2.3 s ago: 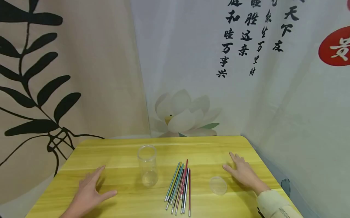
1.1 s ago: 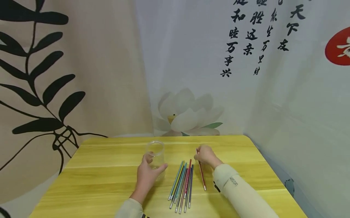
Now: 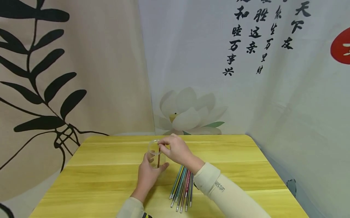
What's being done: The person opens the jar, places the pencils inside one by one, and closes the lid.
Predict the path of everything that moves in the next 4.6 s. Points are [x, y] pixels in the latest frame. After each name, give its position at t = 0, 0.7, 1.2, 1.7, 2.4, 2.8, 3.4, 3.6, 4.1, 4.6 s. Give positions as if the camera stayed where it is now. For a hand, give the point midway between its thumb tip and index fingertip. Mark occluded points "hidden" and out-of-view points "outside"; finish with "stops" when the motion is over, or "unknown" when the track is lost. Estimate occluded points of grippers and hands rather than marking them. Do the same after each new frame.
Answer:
dark blue pencil: [191, 187] [191, 187] [192, 185] [201, 177] [178, 125] [161, 159] stops
black pencil: hidden hidden hidden [188, 189] [188, 189] [188, 189] [188, 189] [189, 189] [202, 184] [193, 128]
right hand: [155, 145] [194, 178] [191, 175] [198, 168] [181, 112] [156, 141] [188, 166] [189, 173] [198, 167] [195, 116]

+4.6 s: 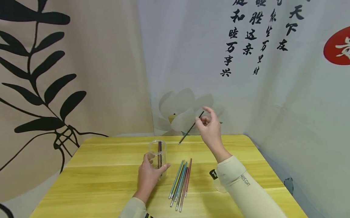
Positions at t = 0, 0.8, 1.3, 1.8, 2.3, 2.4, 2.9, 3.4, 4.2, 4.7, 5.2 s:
black pencil: [191, 128] [157, 158] [156, 157] [156, 157] [156, 157] [156, 157] hidden hidden hidden hidden hidden
bright red pencil: [188, 177] [188, 177] [188, 177] [189, 177] [196, 162] [191, 142] [158, 152] [158, 159] stops
right hand: [193, 116] [153, 140] [168, 137] [189, 162] [188, 142] [186, 125] [155, 134] [152, 144] [188, 173] [185, 172] [191, 169]

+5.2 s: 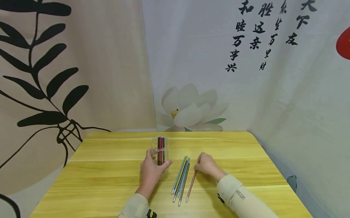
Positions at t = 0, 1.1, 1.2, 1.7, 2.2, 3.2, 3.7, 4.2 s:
red-brown pencil: [192, 182] [173, 124] [171, 125] [159, 152] [160, 153] [161, 153] [161, 153] hidden
right hand: [194, 165] [175, 112] [171, 114] [154, 137] [153, 139] [156, 136] [155, 138] [167, 136]

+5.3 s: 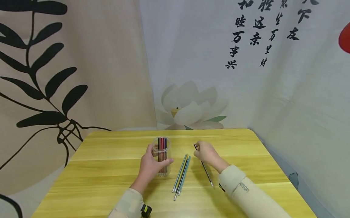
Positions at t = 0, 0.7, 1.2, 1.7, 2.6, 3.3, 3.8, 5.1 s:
light blue pencil: [184, 176] [184, 176] [184, 176] [183, 175] [198, 152] [162, 155] stops

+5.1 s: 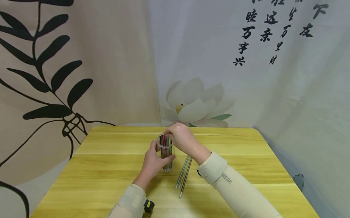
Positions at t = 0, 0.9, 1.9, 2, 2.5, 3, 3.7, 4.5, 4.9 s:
black pencil: [186, 177] [186, 177] [204, 173] [202, 161] [172, 130] [168, 150] [168, 151] hidden hidden
right hand: [162, 135] [169, 132] [197, 154] [195, 145] [171, 115] [163, 134] [166, 132] [190, 160] [191, 158]

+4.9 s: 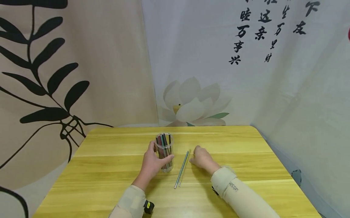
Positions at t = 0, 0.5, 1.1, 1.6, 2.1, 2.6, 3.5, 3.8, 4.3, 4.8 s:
yellow pencil: [185, 168] [184, 168] [197, 148] [163, 134] [164, 151] [164, 150] hidden hidden hidden hidden
teal pencil: [182, 170] [182, 170] [182, 170] [182, 170] [182, 170] [182, 170] [202, 171] [194, 159] [173, 127] [163, 131]
right hand: [189, 157] [187, 156] [191, 136] [159, 120] [155, 137] [181, 137] [191, 156] [184, 148] [173, 115] [166, 120]

